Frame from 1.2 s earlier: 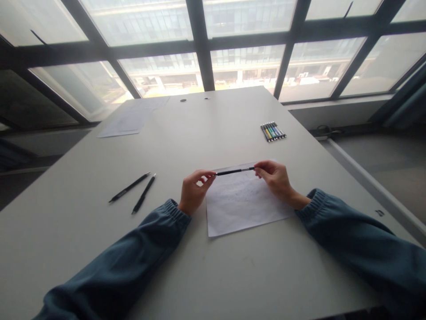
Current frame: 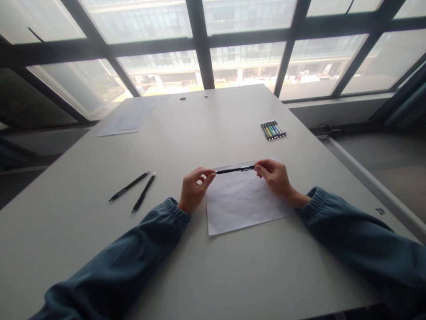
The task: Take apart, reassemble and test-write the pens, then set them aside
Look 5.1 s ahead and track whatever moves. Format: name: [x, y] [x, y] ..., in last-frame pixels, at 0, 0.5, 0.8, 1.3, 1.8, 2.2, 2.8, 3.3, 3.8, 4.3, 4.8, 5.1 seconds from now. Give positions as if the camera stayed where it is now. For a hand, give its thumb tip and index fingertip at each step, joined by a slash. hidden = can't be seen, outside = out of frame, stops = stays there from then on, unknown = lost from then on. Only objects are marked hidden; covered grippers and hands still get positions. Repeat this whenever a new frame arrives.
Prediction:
left hand: [215, 175]/[215, 174] [215, 175]/[215, 174] [215, 175]/[215, 175] [215, 175]/[215, 176] [215, 175]/[215, 177] [215, 174]/[214, 178] [215, 174]/[215, 179] [214, 174]/[215, 180] stops
right hand: [255, 166]/[255, 167] [255, 166]/[255, 168] [255, 165]/[255, 169] [256, 166]/[256, 169] [256, 165]/[256, 170] [256, 165]/[256, 171] [256, 165]/[256, 173] [256, 166]/[257, 174] stops

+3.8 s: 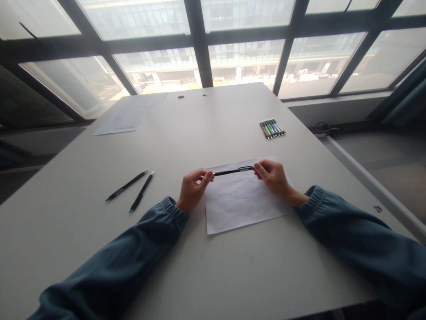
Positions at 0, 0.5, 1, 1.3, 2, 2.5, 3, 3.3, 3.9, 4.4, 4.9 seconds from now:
right hand: [255, 165]/[256, 174] [255, 164]/[256, 175] [255, 164]/[256, 175] [255, 164]/[256, 175] [255, 164]/[256, 175] [250, 169]/[251, 174] [251, 170]/[253, 175] [252, 169]/[253, 175] [251, 172]/[251, 174] [250, 174]/[250, 174] [251, 170]/[253, 171]

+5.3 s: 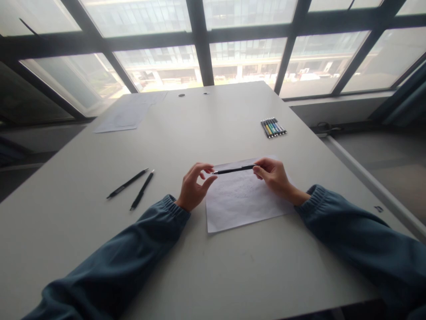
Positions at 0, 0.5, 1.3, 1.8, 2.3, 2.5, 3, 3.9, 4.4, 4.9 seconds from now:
left hand: [217, 177]/[213, 169] [216, 176]/[215, 175] [213, 177]/[214, 186] [219, 180]/[215, 170] [217, 178]/[218, 171] [216, 177]/[217, 171] [216, 177]/[218, 173] stops

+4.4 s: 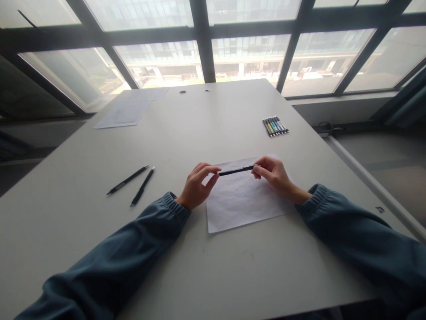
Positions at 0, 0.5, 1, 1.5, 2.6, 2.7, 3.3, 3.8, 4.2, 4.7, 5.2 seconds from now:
black click pen (barrel): [236, 171] [237, 171] [239, 168] [253, 159] [241, 165] [239, 166] [238, 168] stops
thin ink refill: hidden hidden hidden [223, 164] [235, 184] [234, 184] [234, 183] [234, 179] [234, 178] [237, 169] [236, 176]
small pen tip cone: hidden hidden hidden [208, 166] hidden hidden hidden [220, 180] [219, 179] hidden hidden
left hand: [218, 175]/[221, 172] [216, 174]/[220, 172] [218, 175]/[221, 173] [211, 168]/[213, 168] [225, 185]/[228, 184] [224, 184]/[228, 184] [224, 184]/[226, 185] [223, 181]/[225, 181] [222, 180]/[223, 179] [218, 174]/[219, 174] [223, 180]/[224, 180]
right hand: [253, 168]/[255, 169] [254, 168]/[256, 169] [256, 165]/[258, 167] [270, 155]/[271, 157] [253, 162]/[253, 162] [253, 166]/[252, 165] [253, 168]/[250, 165] [248, 173]/[244, 172] [246, 179]/[244, 180] [251, 170]/[249, 173] [249, 175]/[246, 179]

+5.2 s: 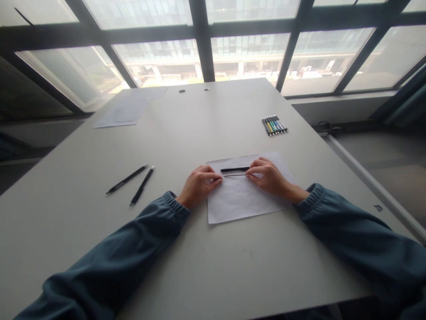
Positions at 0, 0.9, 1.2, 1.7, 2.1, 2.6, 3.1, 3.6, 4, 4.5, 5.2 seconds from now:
thin ink refill: [235, 175] [235, 177] [235, 177] [235, 177] [235, 177] [235, 177] [235, 176] [239, 166] [237, 168] [235, 172] [233, 177]
tiny pen spring: hidden [223, 182] [223, 182] [223, 182] [223, 182] [223, 182] [223, 182] [219, 173] [219, 172] [221, 174] [224, 177]
left hand: [222, 180]/[223, 179] [207, 172]/[215, 162] [207, 174]/[215, 164] [208, 174]/[215, 166] [207, 173]/[215, 164] [221, 179]/[221, 179] [222, 181]/[221, 183] [217, 173]/[217, 173] [217, 173]/[216, 173] [219, 175]/[219, 175] [222, 178]/[222, 177]
right hand: [248, 175]/[246, 178] [260, 160]/[252, 156] [265, 162]/[255, 155] [265, 164]/[255, 157] [262, 163]/[256, 156] [254, 165]/[250, 165] [247, 176]/[246, 179] [252, 167]/[251, 171] [252, 169]/[250, 173] [249, 172]/[249, 176] [248, 177]/[244, 180]

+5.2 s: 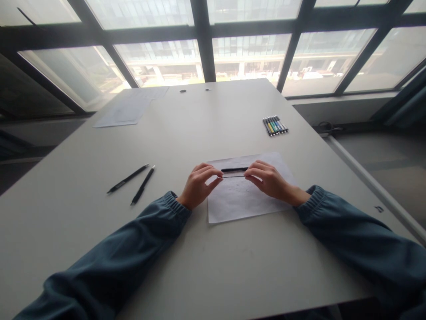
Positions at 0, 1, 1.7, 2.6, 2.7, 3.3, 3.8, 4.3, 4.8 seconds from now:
black click pen (barrel): [236, 170] [236, 170] [236, 170] [236, 170] [236, 170] [236, 170] [239, 170] [249, 163] [255, 158]
thin ink refill: [234, 177] [239, 164] [239, 166] [233, 177] [233, 178] [232, 180] [233, 179] [223, 167] [222, 162]
small pen tip cone: [217, 180] [217, 180] [219, 176] [221, 178] [221, 178] [220, 181] [220, 181] [211, 171] [209, 168]
left hand: [222, 178]/[222, 177] [222, 181]/[214, 179] [220, 178]/[219, 177] [224, 180]/[223, 178] [225, 181]/[224, 179] [223, 181]/[224, 183] [223, 181]/[223, 182] [215, 171]/[215, 172] [212, 168]/[212, 169]
right hand: [248, 177]/[245, 180] [252, 168]/[250, 171] [252, 169]/[249, 172] [246, 177]/[244, 180] [246, 177]/[243, 181] [246, 180]/[241, 182] [248, 173]/[244, 173] [255, 165]/[252, 165] [261, 160]/[257, 160]

